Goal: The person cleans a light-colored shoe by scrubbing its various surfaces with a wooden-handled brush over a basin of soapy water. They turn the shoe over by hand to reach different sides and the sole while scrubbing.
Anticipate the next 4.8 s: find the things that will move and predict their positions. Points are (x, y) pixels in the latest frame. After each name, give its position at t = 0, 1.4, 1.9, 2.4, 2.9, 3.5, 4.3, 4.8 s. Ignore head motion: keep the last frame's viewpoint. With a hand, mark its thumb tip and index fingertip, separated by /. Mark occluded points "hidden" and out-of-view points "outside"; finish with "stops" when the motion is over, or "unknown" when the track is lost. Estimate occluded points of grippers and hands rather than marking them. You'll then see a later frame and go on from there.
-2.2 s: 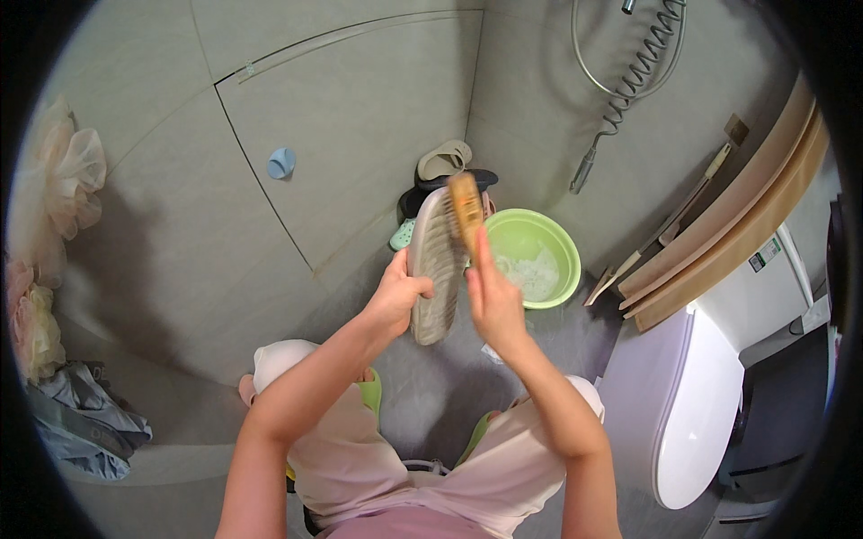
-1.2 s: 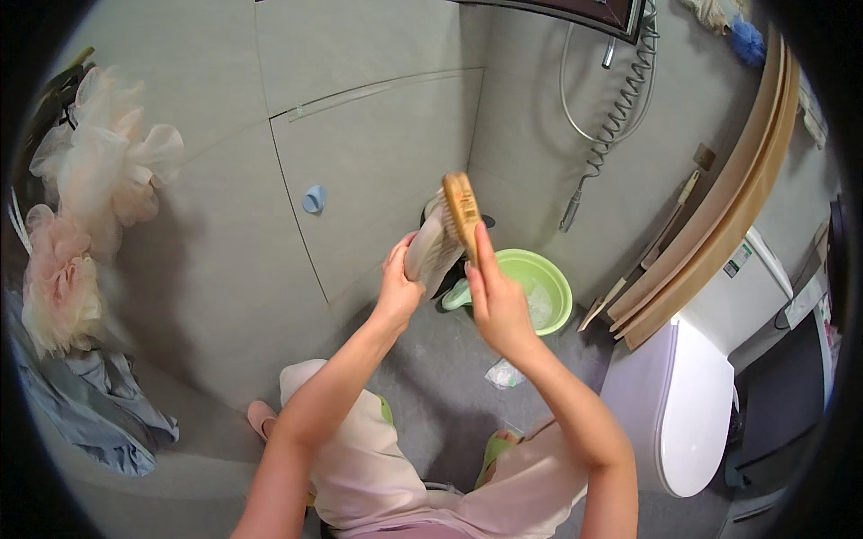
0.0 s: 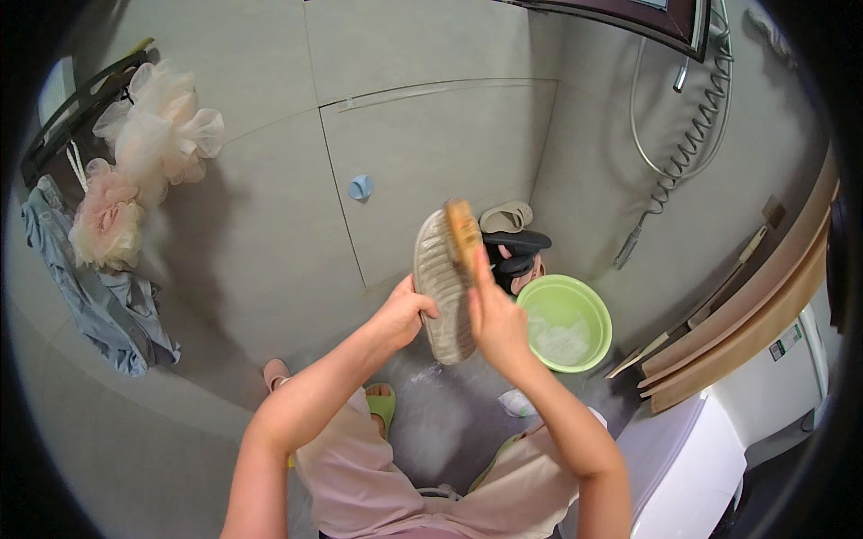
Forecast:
light beige clog shoe: (442, 287) (426, 288) (438, 300) (433, 301) (429, 293) (423, 287) (419, 286) (409, 276)
wooden-handled scrub brush: (464, 239) (448, 285) (462, 259) (432, 273) (427, 285) (436, 285) (464, 262) (463, 280)
left hand: (438, 308)/(442, 272) (422, 322)/(433, 289) (437, 321)/(436, 289) (437, 319)/(432, 291) (426, 320)/(428, 291) (421, 313)/(424, 284) (418, 311)/(422, 281) (417, 288)/(412, 270)
right hand: (475, 294)/(491, 245) (453, 334)/(475, 288) (455, 315)/(470, 270) (449, 323)/(458, 278) (447, 330)/(460, 283) (448, 339)/(455, 295) (466, 315)/(481, 274) (463, 333)/(482, 290)

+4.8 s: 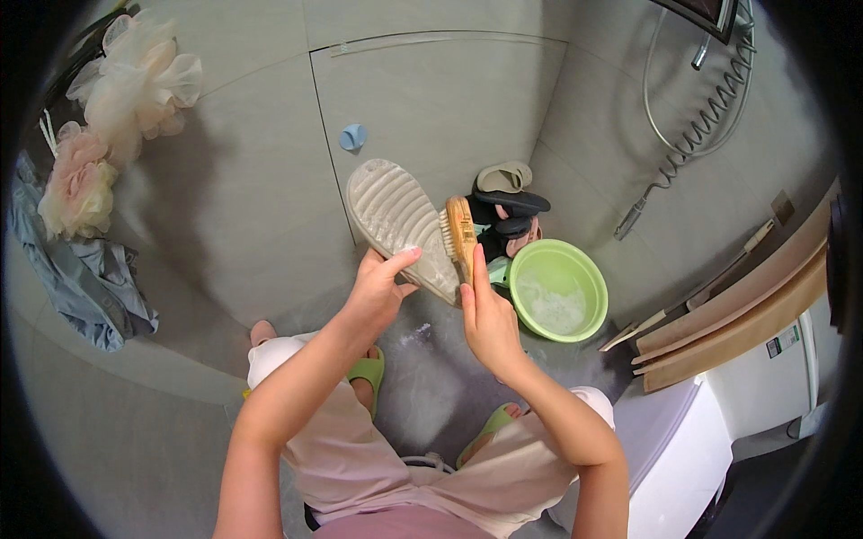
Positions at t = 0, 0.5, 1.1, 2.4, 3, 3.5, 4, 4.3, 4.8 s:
light beige clog shoe: (403, 230) (398, 224) (408, 230) (436, 235) (426, 240) (416, 262) (416, 252) (420, 241) (413, 229)
wooden-handled scrub brush: (462, 237) (422, 261) (414, 254) (491, 211) (490, 223) (461, 234) (468, 234) (464, 243) (446, 250)
left hand: (412, 244)/(406, 225) (387, 226)/(394, 223) (385, 227)/(407, 234) (439, 280)/(415, 257) (411, 244)/(426, 225) (387, 216)/(427, 226) (383, 213)/(419, 222) (389, 220)/(408, 221) (392, 218)/(396, 216)
right hand: (460, 295)/(482, 249) (447, 316)/(458, 264) (435, 310)/(450, 259) (488, 278)/(498, 231) (502, 276)/(502, 238) (472, 305)/(477, 259) (479, 298)/(485, 250) (472, 302)/(476, 254) (464, 310)/(466, 263)

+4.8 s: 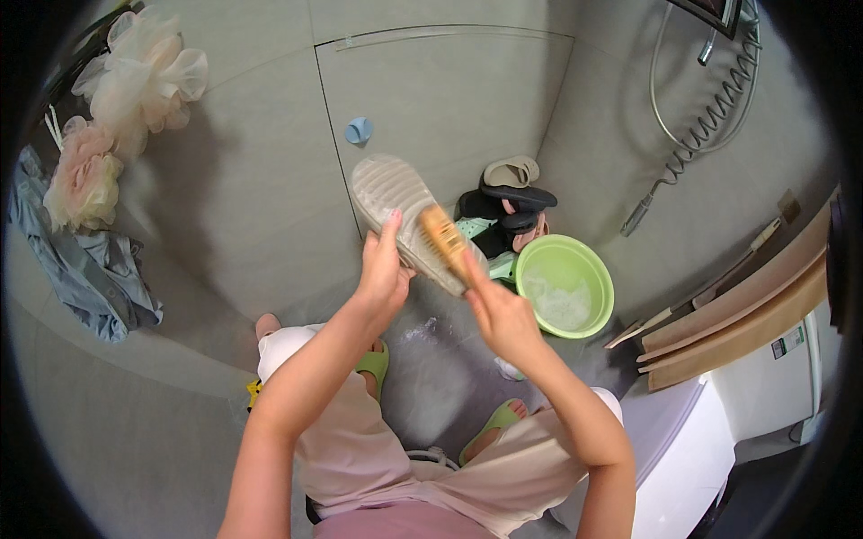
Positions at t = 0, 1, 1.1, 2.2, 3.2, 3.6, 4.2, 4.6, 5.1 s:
light beige clog shoe: (414, 222) (397, 213) (397, 210) (446, 242) (426, 233) (410, 226) (407, 227) (415, 230) (435, 234)
wooden-handled scrub brush: (446, 243) (477, 242) (468, 246) (475, 221) (457, 227) (427, 252) (466, 238) (461, 243) (514, 224)
left hand: (393, 211)/(398, 209) (361, 199)/(378, 197) (367, 199)/(381, 191) (429, 232)/(434, 224) (430, 267)/(415, 235) (413, 261)/(405, 227) (411, 263)/(414, 229) (413, 262)/(423, 229) (410, 256)/(421, 234)
right hand: (465, 304)/(466, 256) (490, 299)/(497, 252) (481, 306)/(488, 258) (477, 286)/(490, 240) (472, 290)/(477, 243) (468, 300)/(466, 256) (481, 302)/(487, 256) (489, 297)/(499, 250) (522, 275)/(532, 230)

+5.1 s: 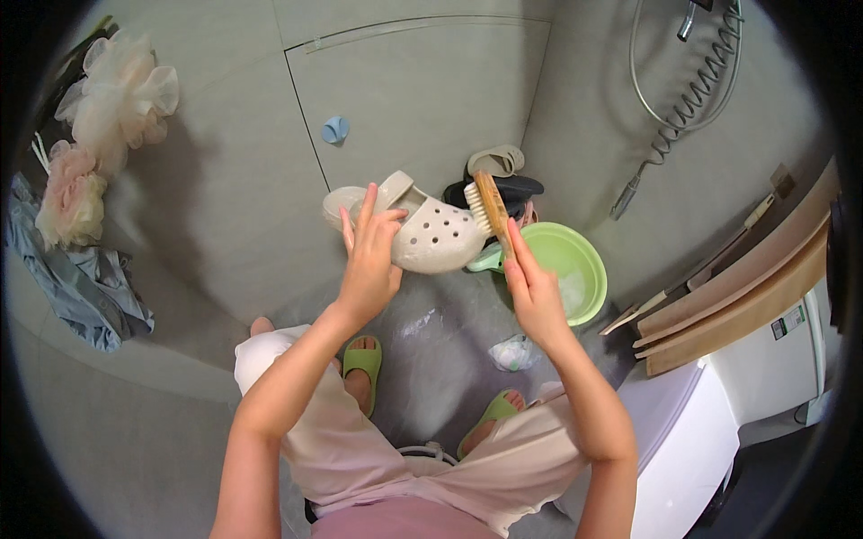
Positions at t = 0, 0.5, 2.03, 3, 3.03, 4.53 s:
light beige clog shoe: (414, 228) (417, 212) (393, 223) (397, 211) stops
wooden-handled scrub brush: (492, 213) (499, 212) (436, 226) (433, 225) (437, 220) (476, 214)
left hand: (391, 251)/(399, 228) (410, 244)/(393, 200) (404, 253)/(394, 199) (387, 245)/(383, 205) (386, 245)/(383, 207) (377, 229)/(374, 208)
right hand: (503, 265)/(511, 218) (505, 262)/(512, 220) (456, 298)/(466, 240) (456, 289)/(468, 233) (454, 290)/(466, 233) (481, 258)/(488, 221)

